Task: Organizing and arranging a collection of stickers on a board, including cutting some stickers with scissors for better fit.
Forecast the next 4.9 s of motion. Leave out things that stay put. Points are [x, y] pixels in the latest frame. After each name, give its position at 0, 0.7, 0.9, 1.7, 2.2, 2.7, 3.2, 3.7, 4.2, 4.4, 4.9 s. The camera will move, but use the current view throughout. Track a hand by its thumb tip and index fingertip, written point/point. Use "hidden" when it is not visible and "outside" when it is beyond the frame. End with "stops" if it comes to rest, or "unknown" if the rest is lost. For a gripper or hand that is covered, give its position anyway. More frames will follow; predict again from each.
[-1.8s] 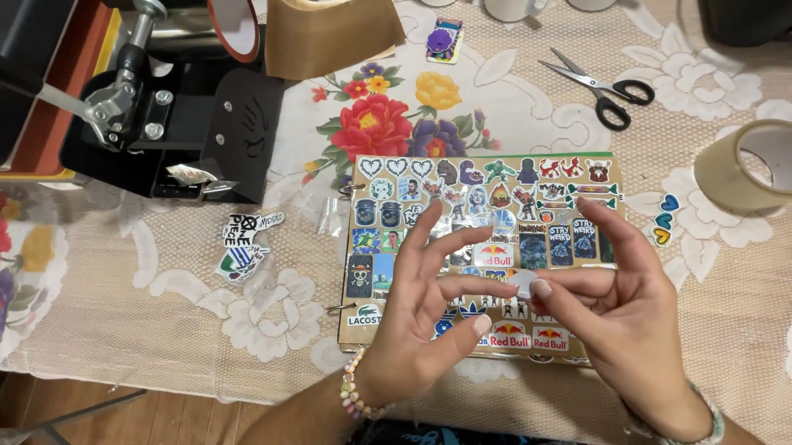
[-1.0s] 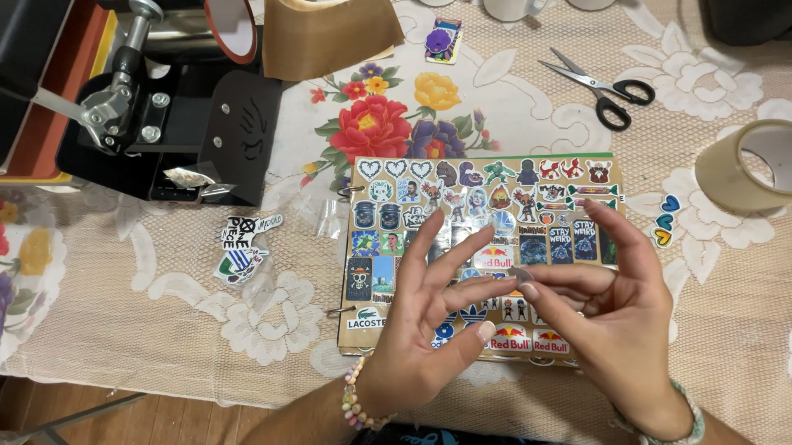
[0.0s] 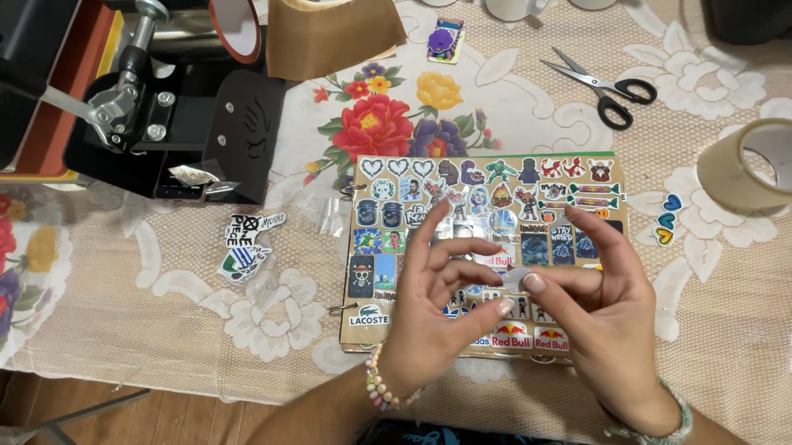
red heart sticker: [516, 278] [514, 277] [513, 276] [499, 282] [495, 281] [489, 268] [494, 271] stops
left hand: [505, 308]/[445, 206] [498, 291]/[408, 203] [497, 290]/[402, 203] [489, 293]/[392, 259] [489, 287]/[380, 192] [472, 270]/[382, 179] [479, 282]/[365, 202] [481, 285]/[367, 201] [483, 286]/[372, 203] [484, 286]/[369, 201] [484, 279]/[386, 187]
right hand: [531, 281]/[570, 213] [530, 280]/[568, 229] [526, 279]/[564, 228] [525, 284]/[586, 272] [527, 300]/[549, 320] [541, 315]/[636, 292] [513, 280]/[547, 197] [514, 275]/[557, 198] [507, 280]/[574, 197] [512, 282]/[589, 182] [510, 273]/[567, 180]

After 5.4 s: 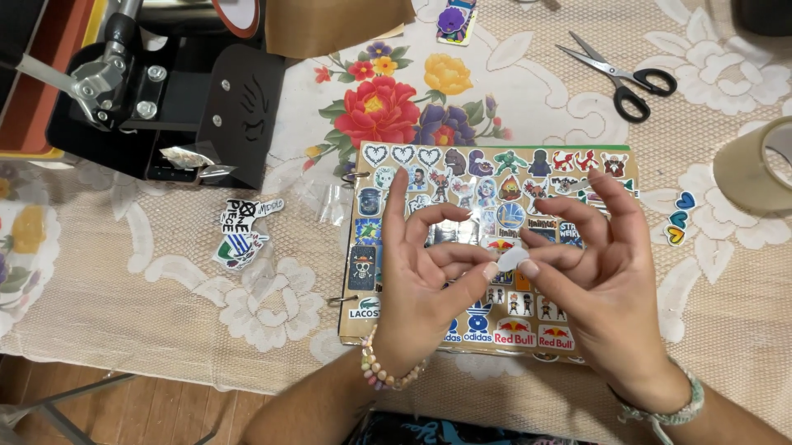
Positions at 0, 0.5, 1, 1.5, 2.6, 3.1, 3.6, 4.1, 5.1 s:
black-handled scissors: [620, 77] [618, 78] [611, 77] [619, 260] [566, 288] [569, 290] [571, 287] stops
red heart sticker: [511, 258] [503, 264] [515, 260] [538, 249] [538, 245] [542, 249] stops
left hand: [489, 269]/[402, 175] [484, 268]/[379, 172] [492, 261]/[380, 127] [513, 250]/[370, 84] [512, 245]/[373, 79] [513, 250]/[379, 81] [515, 252]/[383, 80] stops
right hand: [528, 269]/[590, 177] [648, 112]/[685, 37] [646, 97]/[622, 41] [602, 327]/[655, 185] [529, 330]/[604, 225] [534, 328]/[610, 226] [533, 325]/[611, 223] [532, 324]/[610, 221] [532, 315]/[612, 223]

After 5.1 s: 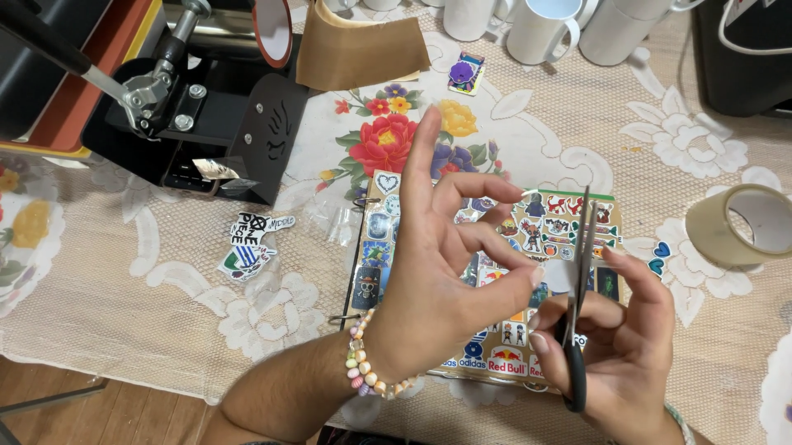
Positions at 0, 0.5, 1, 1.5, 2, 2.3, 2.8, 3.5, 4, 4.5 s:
black-handled scissors: [574, 309] [577, 324] [647, 301] [713, 350] [682, 355] [703, 352] [699, 346] [755, 378] stops
red heart sticker: [558, 276] [562, 275] [487, 289] [523, 298] hidden hidden hidden hidden hidden hidden
strip of clear tape: hidden hidden hidden hidden hidden hidden hidden [634, 340] [626, 335] [738, 288]
left hand: [536, 273]/[434, 120] [538, 275]/[426, 119] [476, 285]/[433, 160] [516, 294]/[532, 192] [518, 269]/[595, 209] [581, 301]/[549, 192] [565, 339]/[543, 222] [595, 349]/[600, 233] [601, 343]/[617, 254] [597, 288]/[601, 198]
right hand: [536, 340]/[609, 261] [540, 367]/[608, 273] [628, 329]/[716, 268] [695, 371]/[781, 330] [674, 389]/[735, 333] [696, 383]/[757, 336] [688, 372]/[737, 324] [628, 376]/[711, 316] [619, 355]/[733, 301] [733, 292]/outside

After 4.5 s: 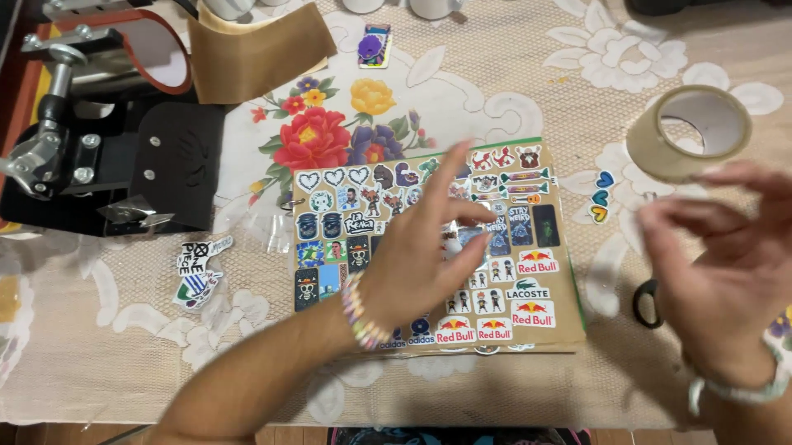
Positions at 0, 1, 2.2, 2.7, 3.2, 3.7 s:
yellow heart sticker: [599, 213] hidden [517, 245] [509, 246] [506, 246] [502, 249]
strip of clear tape: [646, 204] hidden hidden [614, 165] [622, 165] hidden
left hand: [491, 239]/[469, 146] [587, 207]/[669, 169] [487, 255]/[441, 160] [478, 255]/[429, 157] [476, 257]/[428, 156] [464, 264]/[420, 156]
right hand: [644, 209]/[721, 182] outside [528, 259]/[638, 172] [515, 261]/[631, 159] [508, 254]/[621, 160] [502, 255]/[622, 173]

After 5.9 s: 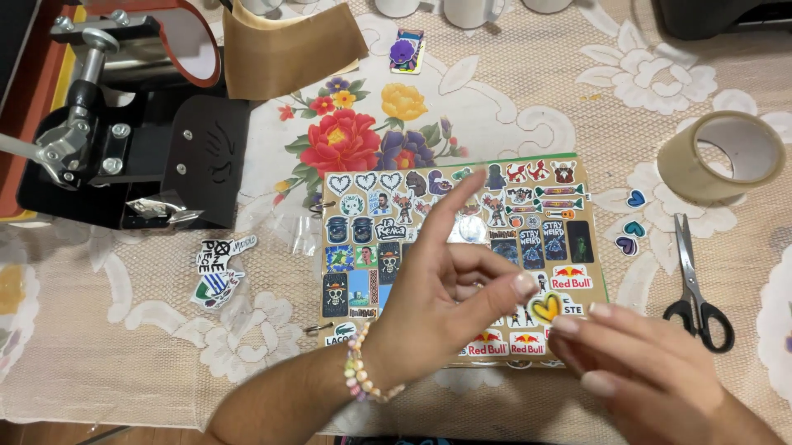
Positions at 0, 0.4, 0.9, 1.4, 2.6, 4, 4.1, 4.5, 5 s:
yellow heart sticker: [544, 308] [533, 300] [540, 296] [536, 291] [457, 255] [453, 135] [453, 137] [451, 137] [446, 137]
strip of clear tape: hidden [730, 386] [687, 393] [665, 410] hidden hidden hidden hidden [523, 258]
left hand: [528, 288]/[483, 175] [530, 301]/[481, 174] [534, 298]/[478, 174] [533, 294]/[475, 172] [454, 260]/[424, 178] [433, 125]/[438, 67] [430, 122]/[439, 66] [462, 159]/[465, 123] [496, 288]/[518, 251]
right hand: [580, 364]/[564, 354] [620, 360]/[639, 328] [548, 402]/[704, 392] [569, 409]/[665, 385] [496, 275]/[495, 194] [478, 127]/[468, 87] [480, 135]/[471, 84] [582, 182]/[601, 115] [543, 262]/[586, 160]

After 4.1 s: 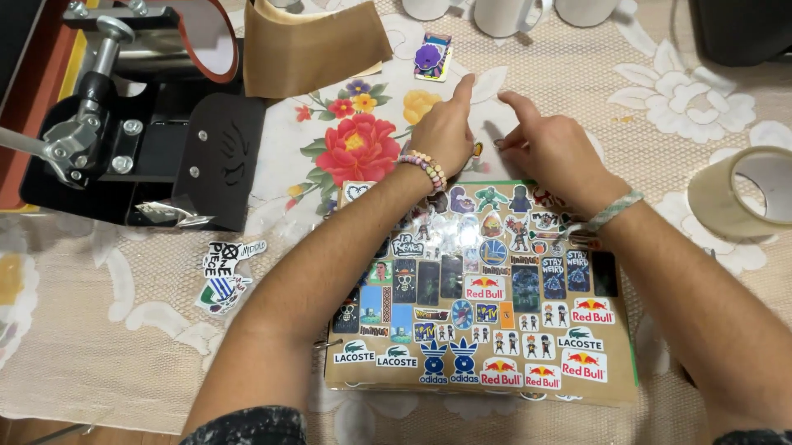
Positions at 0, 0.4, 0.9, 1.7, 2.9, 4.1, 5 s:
black-handled scissors: [736, 334] [736, 334] [736, 334] [736, 334] [736, 334] [598, 421] [570, 384]
strip of clear tape: hidden hidden [565, 301] [566, 293] [551, 320] [584, 351] [574, 322]
left hand: [455, 132]/[469, 75] [493, 179]/[498, 141] [535, 331]/[561, 294] [506, 292]/[510, 246] [538, 312]/[532, 312] [545, 359]/[557, 342] [544, 333]/[555, 319]
right hand: [507, 150]/[502, 97] [619, 214]/[646, 145] [586, 306]/[640, 201] [594, 321]/[694, 249] [715, 344]/outside outside/[640, 352] [524, 434]/[615, 330]

